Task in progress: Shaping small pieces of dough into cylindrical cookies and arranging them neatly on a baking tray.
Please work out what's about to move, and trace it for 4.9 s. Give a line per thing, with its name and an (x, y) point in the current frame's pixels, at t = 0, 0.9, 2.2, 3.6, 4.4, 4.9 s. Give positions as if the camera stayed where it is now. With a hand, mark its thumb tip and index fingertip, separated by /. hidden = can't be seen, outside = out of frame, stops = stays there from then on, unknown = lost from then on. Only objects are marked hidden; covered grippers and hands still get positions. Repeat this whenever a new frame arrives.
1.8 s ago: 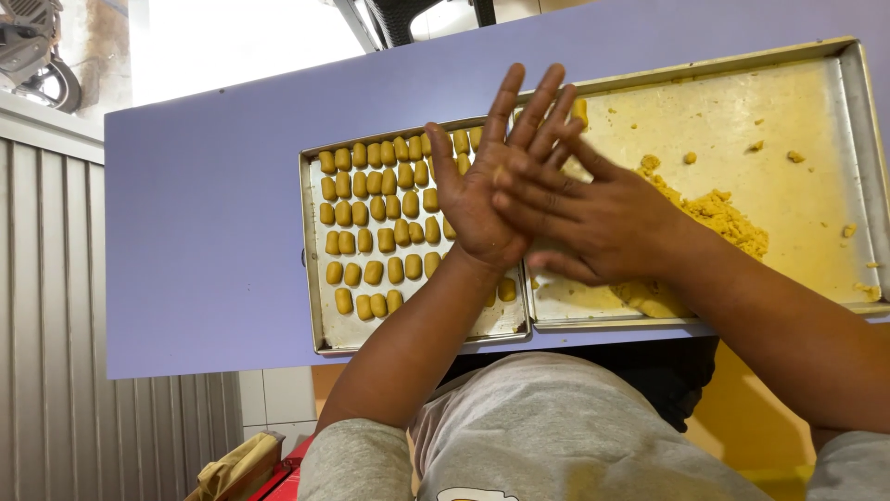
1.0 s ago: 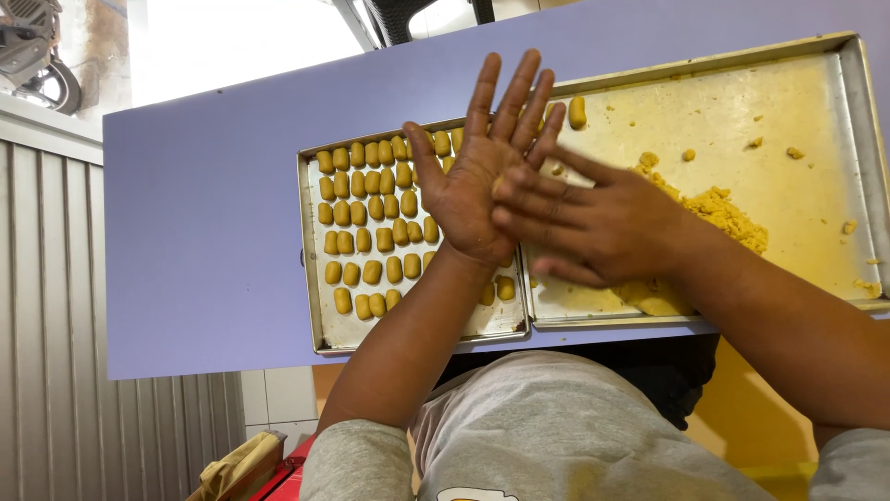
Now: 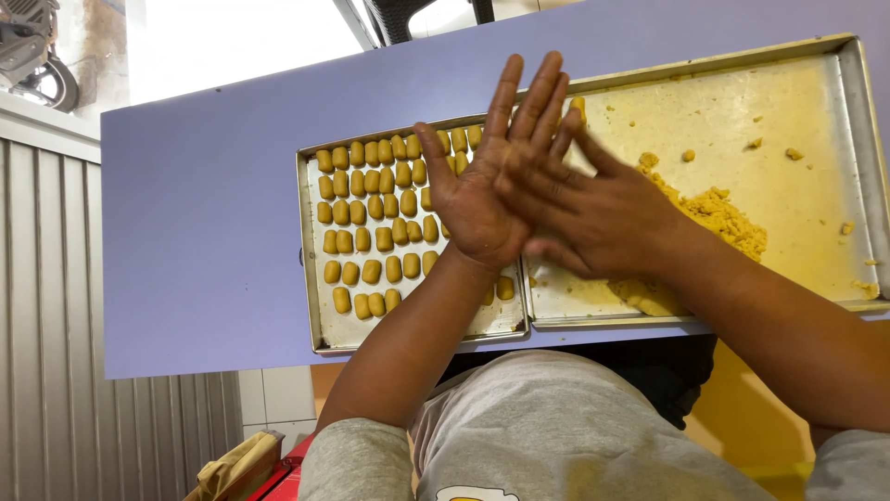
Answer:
cylindrical dough piece: hidden (523, 159) (552, 187) (585, 139) (597, 113) (595, 110)
left hand: (414, 121)/(517, 52) (428, 116)/(525, 58) (501, 110)/(584, 97) (374, 203)/(356, 159) (519, 164)/(514, 106) (512, 132)/(501, 92)
right hand: (525, 260)/(494, 181) (533, 224)/(520, 141) (543, 199)/(535, 160) (573, 151)/(597, 121) (594, 122)/(602, 90) (583, 119)/(585, 91)

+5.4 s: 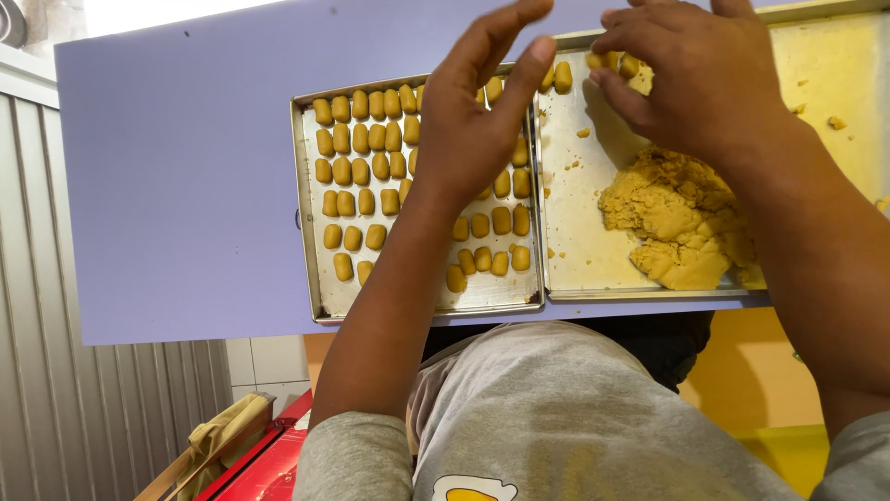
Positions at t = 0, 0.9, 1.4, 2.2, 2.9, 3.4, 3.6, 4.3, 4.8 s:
cylindrical dough piece: (595, 60) (564, 106) (544, 134) (561, 145) (631, 46) (589, 75) stops
left hand: (546, 53)/(546, 7) (425, 43)/outside (478, 38)/outside (519, 40)/(611, 21) (528, 52)/(525, 13) (510, 87)/(515, 71) (515, 86)/(520, 75) (546, 97)/(553, 81) (553, 100)/(563, 87)
right hand: (597, 65)/(599, 46) (528, 212)/(497, 124) (554, 140)/(534, 104) (550, 150)/(552, 117) (618, 60)/(646, 23) (587, 91)/(604, 46) (586, 85)/(613, 78) (679, 157)/(674, 131) (700, 151)/(672, 138)

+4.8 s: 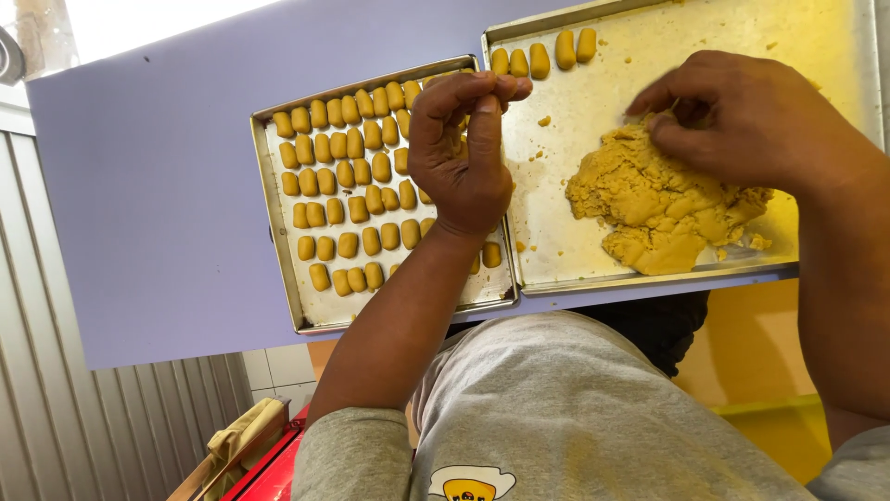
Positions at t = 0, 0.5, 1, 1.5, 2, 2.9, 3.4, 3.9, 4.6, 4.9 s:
cylindrical dough piece: hidden (700, 123) (771, 167) (781, 189) (788, 183) (798, 176) (795, 178) (770, 189) (701, 110) (590, 87)
left hand: (484, 98)/(489, 84) (497, 103)/(506, 96) (504, 108)/(514, 102) (594, 153)/(617, 151) (658, 250)/(672, 223) (500, 324)/(506, 300) (645, 356)/(684, 304) (642, 275)/(677, 230) (637, 136)/(647, 63) (585, 96)/(595, 59)
right hand: (662, 129)/(634, 117) (703, 126)/(682, 102) (787, 176)/(749, 130) (757, 214)/(766, 165) (772, 194)/(773, 162) (775, 182)/(774, 159) (775, 182)/(778, 162) (762, 204)/(766, 172) (707, 115)/(713, 86) (596, 86)/(594, 72)

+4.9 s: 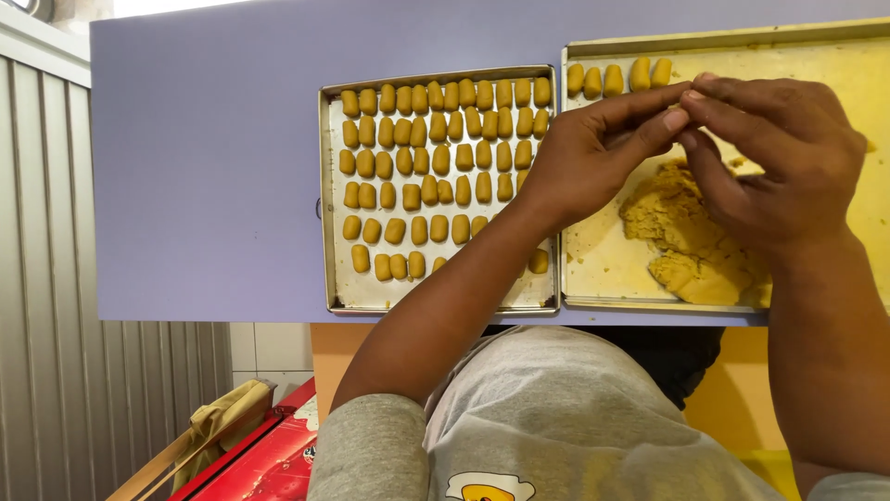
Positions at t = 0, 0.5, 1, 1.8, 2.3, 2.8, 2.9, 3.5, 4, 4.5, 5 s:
cylindrical dough piece: (680, 114) (692, 139) hidden hidden (568, 167) (595, 142) (600, 137) (596, 136) (586, 139) (577, 142) (618, 164)
left hand: (678, 121)/(688, 89) (682, 135)/(697, 105) (506, 66)/(603, 16) (502, 79)/(605, 21) (471, 82)/(562, 5) (487, 80)/(604, 11) (497, 79)/(611, 13) (498, 81)/(609, 18) (490, 83)/(604, 17) (494, 78)/(611, 15) (583, 69)/(683, 56)
right hand: (683, 115)/(689, 101) (680, 125)/(695, 111) (574, 244)/(554, 168) (597, 209)/(583, 140) (578, 263)/(554, 197) (582, 234)/(570, 147) (610, 186)/(607, 108) (604, 189)/(598, 112) (590, 218)/(578, 146) (584, 223)/(573, 154) (606, 171)/(612, 134)

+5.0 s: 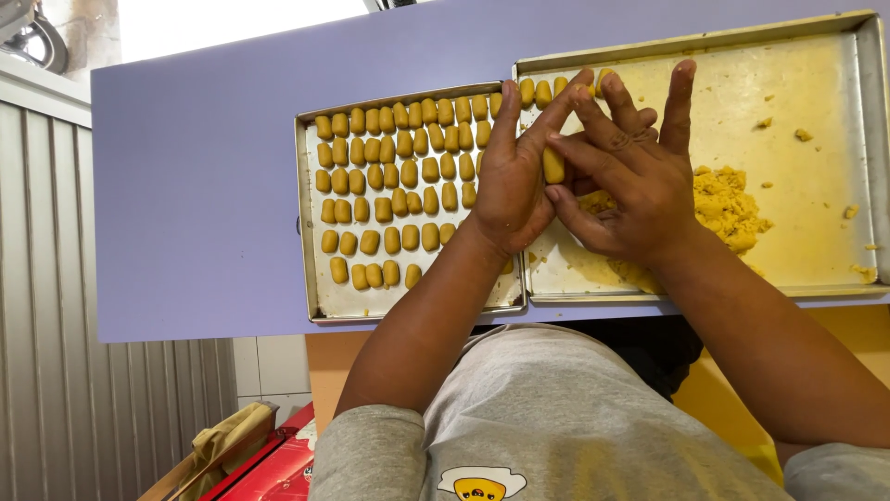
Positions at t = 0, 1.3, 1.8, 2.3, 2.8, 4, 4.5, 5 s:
cylindrical dough piece: (553, 164) (611, 87) stops
left hand: (510, 82)/(605, 65) (436, 106)/(512, 66) (440, 107)/(521, 71) (445, 107)/(528, 76) (463, 106)/(546, 91) unknown
right hand: (547, 172)/(547, 138) (665, 126)/(669, 86) (768, 203)/(761, 181) (763, 217)/(760, 208) (749, 262)/(755, 210) (767, 262)/(768, 226) (772, 246)/(769, 238) (753, 245)/(749, 202)

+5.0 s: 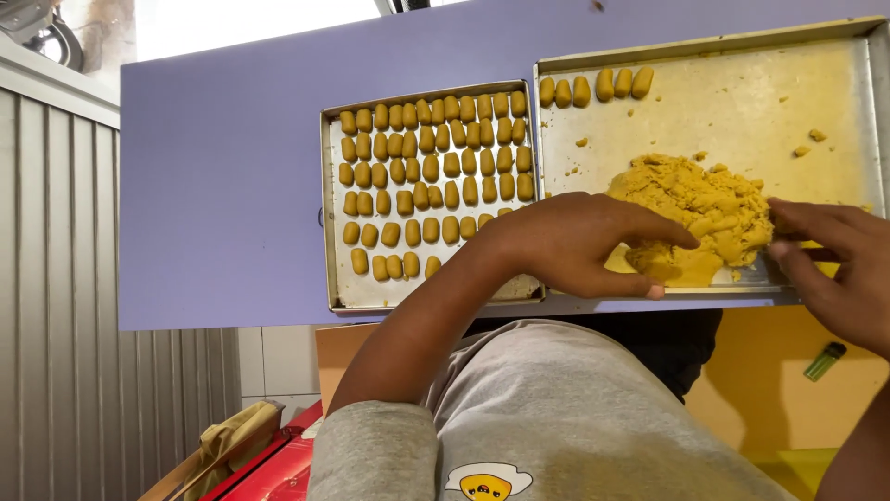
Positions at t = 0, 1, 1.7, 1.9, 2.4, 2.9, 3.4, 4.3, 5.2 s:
small dough lump: hidden hidden hidden (778, 141) (778, 184) (777, 220) (748, 179) (674, 174) (675, 177)
left hand: (665, 288)/(694, 238) (667, 302)/(629, 289) (660, 296)/(634, 286) (663, 297)/(632, 280) (665, 284)/(631, 275) (663, 284)/(632, 275) (679, 172)/(682, 150) (674, 176)/(673, 165) (680, 179)/(668, 189)

